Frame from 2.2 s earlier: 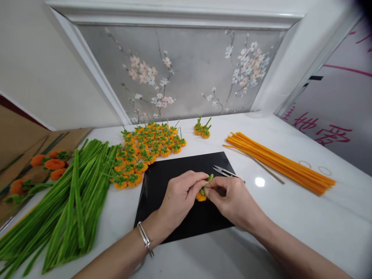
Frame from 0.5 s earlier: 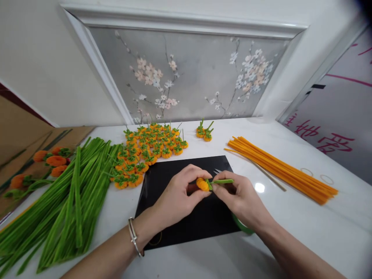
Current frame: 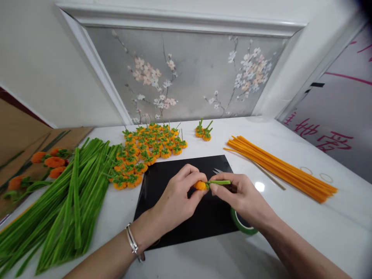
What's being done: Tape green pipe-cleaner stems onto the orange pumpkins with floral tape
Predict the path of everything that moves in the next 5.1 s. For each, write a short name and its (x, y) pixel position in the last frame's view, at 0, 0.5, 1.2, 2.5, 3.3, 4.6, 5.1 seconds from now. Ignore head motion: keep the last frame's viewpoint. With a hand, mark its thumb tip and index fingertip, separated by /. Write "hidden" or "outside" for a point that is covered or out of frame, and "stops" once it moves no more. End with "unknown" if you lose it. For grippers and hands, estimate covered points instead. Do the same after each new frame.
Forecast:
orange pipe-cleaner pumpkin with green stem: (202, 186) (202, 190) (202, 187) (198, 192) (196, 196) (196, 194) (197, 210)
roll of green floral tape: (245, 220) (244, 228) stops
left hand: (203, 187)/(209, 187) (198, 170)/(208, 179) (210, 194)/(208, 182) (205, 189)/(204, 185) (200, 174)/(206, 186) (203, 195)/(205, 200) (203, 202)/(204, 209)
right hand: (211, 185)/(210, 192) (214, 183)/(208, 189) (214, 184)/(208, 187) (209, 186)/(208, 190) (211, 188)/(205, 194) (210, 191)/(206, 196) (208, 195)/(203, 201)

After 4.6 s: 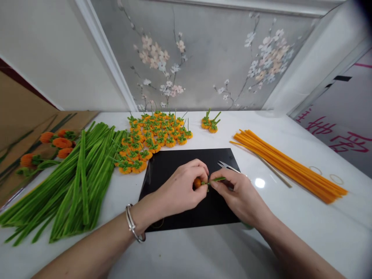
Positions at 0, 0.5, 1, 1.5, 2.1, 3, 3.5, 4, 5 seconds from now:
orange pipe-cleaner pumpkin with green stem: (199, 183) (200, 198) (200, 199) (199, 182) (196, 183) (192, 186) (190, 185) (188, 182) (188, 183)
roll of green floral tape: (248, 223) (247, 220) (247, 218) (246, 216) (248, 214) (246, 212) (243, 211) stops
left hand: (206, 185)/(208, 189) (207, 191)/(207, 198) (204, 196)/(205, 201) (206, 180)/(206, 187) (206, 179)/(207, 185) (200, 183)/(199, 184) (200, 181)/(203, 185) (196, 178)/(199, 184) (196, 178)/(197, 180)
right hand: (213, 181)/(209, 186) (212, 185)/(206, 190) (210, 187)/(206, 193) (213, 173)/(207, 176) (206, 170)/(209, 180) (200, 173)/(210, 185) (203, 172)/(205, 183) (198, 172)/(203, 181) (199, 167)/(204, 177)

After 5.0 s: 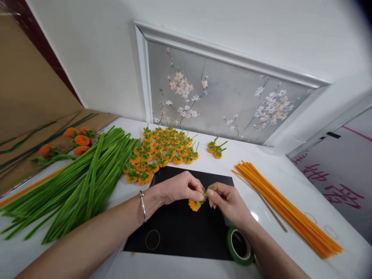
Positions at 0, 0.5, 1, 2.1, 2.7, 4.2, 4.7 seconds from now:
orange pipe-cleaner pumpkin with green stem: (195, 204) (196, 197) (200, 199) (200, 188) (198, 203) (198, 188) (202, 199)
left hand: (204, 201)/(204, 203) (203, 194)/(203, 196) (210, 194)/(209, 200) (206, 189)/(207, 195) (208, 195)/(206, 200) (208, 195)/(205, 198) (213, 191)/(213, 201)
right hand: (208, 190)/(211, 201) (209, 188)/(207, 195) (210, 188)/(209, 195) (212, 187)/(212, 194) (209, 189)/(209, 191) (211, 187)/(210, 193) (213, 186)/(212, 193)

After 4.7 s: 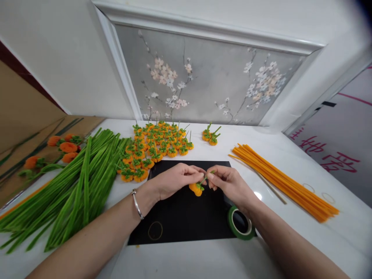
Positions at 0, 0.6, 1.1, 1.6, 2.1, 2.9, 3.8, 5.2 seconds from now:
orange pipe-cleaner pumpkin with green stem: (196, 188) (193, 190) (195, 192) (192, 195) (193, 191) (192, 194) (192, 199) (192, 195)
left hand: (206, 179)/(208, 188) (205, 188)/(200, 187) (207, 184)/(208, 190) (206, 190)/(201, 189) (206, 187)/(202, 185) (205, 184)/(202, 188) (204, 189)/(203, 189) (207, 182)/(207, 187)

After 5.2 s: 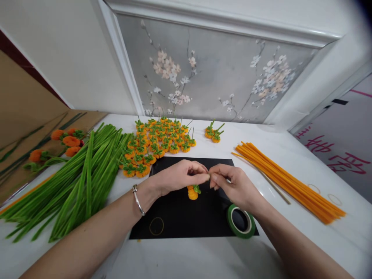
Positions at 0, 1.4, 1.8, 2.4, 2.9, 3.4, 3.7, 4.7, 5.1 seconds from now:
orange pipe-cleaner pumpkin with green stem: (194, 192) (194, 193) (192, 193) (190, 191) (190, 193) (190, 195) (190, 196) (185, 197) (180, 194)
small metal thread snips: hidden hidden hidden hidden hidden hidden hidden (233, 169) (202, 210)
left hand: (209, 179)/(209, 184) (207, 182)/(210, 183) (203, 177)/(211, 182) (205, 179)/(206, 180) (204, 181)/(207, 184) (199, 179)/(199, 185) (206, 185)/(210, 182) (203, 180)/(201, 178) (200, 181)/(199, 182)
right hand: (213, 176)/(210, 183) (211, 177)/(208, 183) (212, 177)/(209, 171) (211, 178)/(207, 173) (210, 178)/(209, 185) (211, 180)/(208, 184) (212, 179)/(209, 188) (228, 173)/(233, 179) (204, 195)/(192, 205)

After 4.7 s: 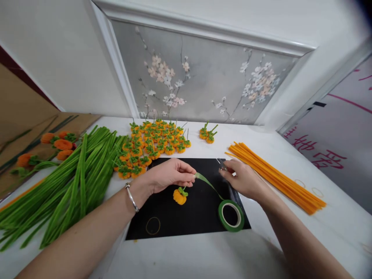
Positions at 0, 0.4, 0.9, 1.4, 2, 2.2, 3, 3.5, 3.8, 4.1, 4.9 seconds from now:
orange pipe-cleaner pumpkin with green stem: (180, 196) (176, 194) (175, 196) (176, 197) (181, 193) (184, 188) hidden hidden hidden hidden hidden
small metal thread snips: (226, 168) (197, 207) (191, 203) (193, 199) (226, 170) (227, 172) hidden hidden hidden hidden hidden
left hand: (197, 179)/(196, 178) (194, 180)/(194, 181) (197, 180)/(194, 184) (197, 182)/(194, 185) (197, 177)/(196, 174) (196, 173)/(196, 170) (198, 177)/(200, 177) (194, 174)/(193, 180) (195, 177)/(195, 178) (196, 176)/(197, 186) (195, 171)/(199, 157)
right hand: (221, 172)/(226, 177) (198, 193)/(188, 203) (194, 187)/(189, 195) (194, 184)/(190, 192) (223, 172)/(225, 170) (222, 174)/(226, 171) (199, 173)/(202, 181) (200, 175)/(201, 184) (202, 176)/(201, 182) (204, 176)/(201, 181) (201, 169)/(204, 176)

